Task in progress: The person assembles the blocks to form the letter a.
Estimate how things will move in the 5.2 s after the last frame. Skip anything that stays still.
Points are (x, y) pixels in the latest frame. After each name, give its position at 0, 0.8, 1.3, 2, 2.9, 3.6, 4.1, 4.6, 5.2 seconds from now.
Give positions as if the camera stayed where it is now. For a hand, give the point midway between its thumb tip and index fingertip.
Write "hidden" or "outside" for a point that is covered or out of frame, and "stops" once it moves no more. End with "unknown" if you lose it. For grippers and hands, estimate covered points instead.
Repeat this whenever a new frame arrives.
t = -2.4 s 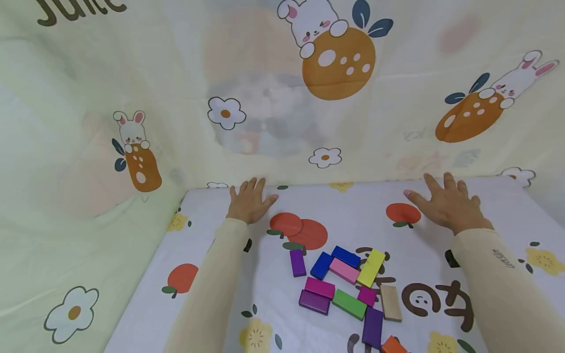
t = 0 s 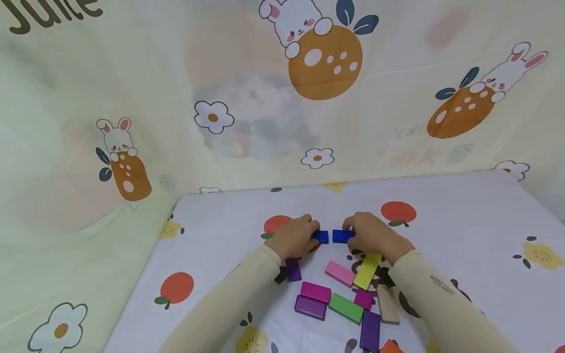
blue rectangular block: (320, 236) (321, 220) (318, 212) (319, 208) stops
blue rectangular block: (343, 236) (342, 220) (339, 211) (337, 205) stops
left hand: (326, 236) (325, 218) (320, 212) (320, 209) stops
right hand: (353, 236) (353, 219) (350, 208) (348, 205) stops

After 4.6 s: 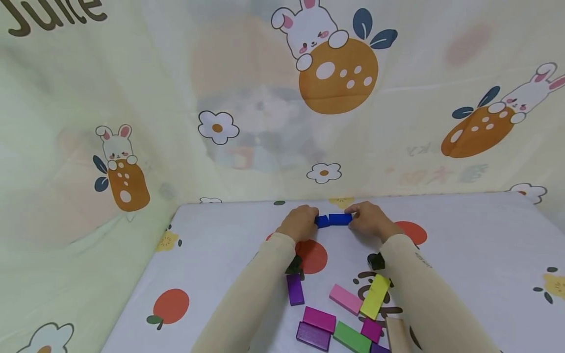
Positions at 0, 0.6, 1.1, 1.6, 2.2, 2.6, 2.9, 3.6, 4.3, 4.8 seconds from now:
yellow rectangular block: (375, 296) (375, 296) (375, 296) (375, 296) (375, 296) (375, 296) (375, 296) (375, 284) (371, 265) (366, 246)
light pink rectangular block: (346, 299) (346, 299) (346, 299) (346, 299) (346, 299) (346, 299) (346, 299) (347, 297) (336, 273) (337, 263)
left hand: (324, 221) (325, 221) (325, 220) (326, 221) (326, 221) (324, 223) (331, 247) (348, 292) (338, 273) (340, 264)
right hand: (354, 218) (355, 219) (354, 219) (355, 218) (357, 216) (367, 231) (386, 264) (380, 264) (376, 263) (372, 247)

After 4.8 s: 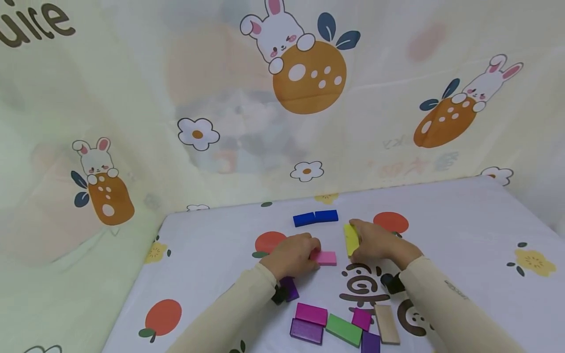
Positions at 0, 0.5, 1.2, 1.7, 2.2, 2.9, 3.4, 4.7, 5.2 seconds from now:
yellow rectangular block: (351, 239) (347, 231) (346, 227) stops
light pink rectangular block: (324, 258) (326, 253) (331, 249) stops
left hand: (327, 258) (329, 252) (334, 249) stops
right hand: (357, 239) (355, 231) stops

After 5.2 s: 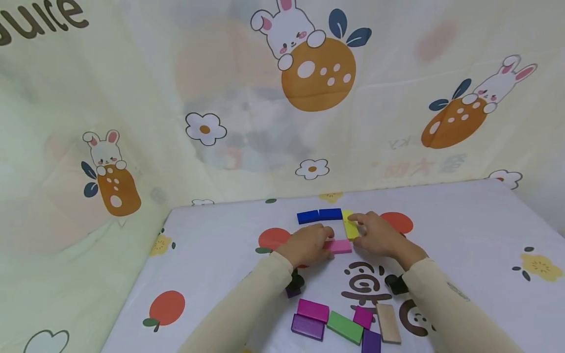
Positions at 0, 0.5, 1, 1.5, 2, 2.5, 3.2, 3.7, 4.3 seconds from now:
purple rectangular block: (293, 292) (293, 292) (298, 268) (308, 253) (310, 250) (312, 248) stops
left hand: (340, 245) (308, 267) (306, 266) (318, 252) (321, 250) stops
right hand: (357, 229) (352, 244) (350, 246) stops

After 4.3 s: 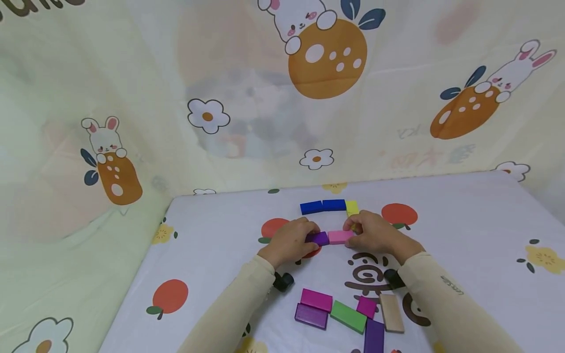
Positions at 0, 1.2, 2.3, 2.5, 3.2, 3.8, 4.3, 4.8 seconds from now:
left hand: (327, 238) (327, 237) (327, 238) (327, 237) (326, 236) (326, 237) (319, 250) (328, 292)
right hand: (351, 237) (351, 236) (351, 237) (351, 237) (351, 236) (353, 233) (362, 268) (368, 301)

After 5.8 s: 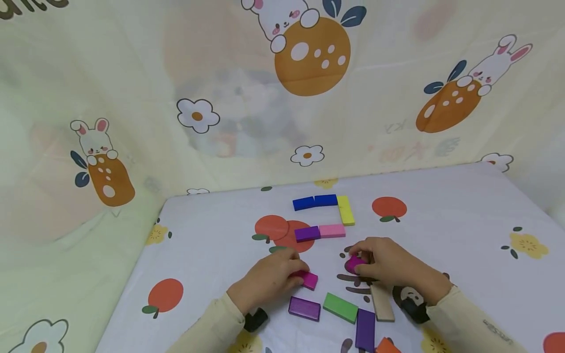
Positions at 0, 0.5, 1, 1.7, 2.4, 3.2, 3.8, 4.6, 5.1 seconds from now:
long magenta block: (306, 279) (306, 277) (304, 275) (301, 270) (295, 264) (289, 257) (289, 252) stops
small magenta square block: (356, 265) (357, 255) (354, 240) (351, 232) stops
left hand: (314, 274) (317, 276) (313, 271) (309, 268) (304, 262) (299, 254) stops
right hand: (358, 260) (357, 255) (359, 240) (358, 232) stops

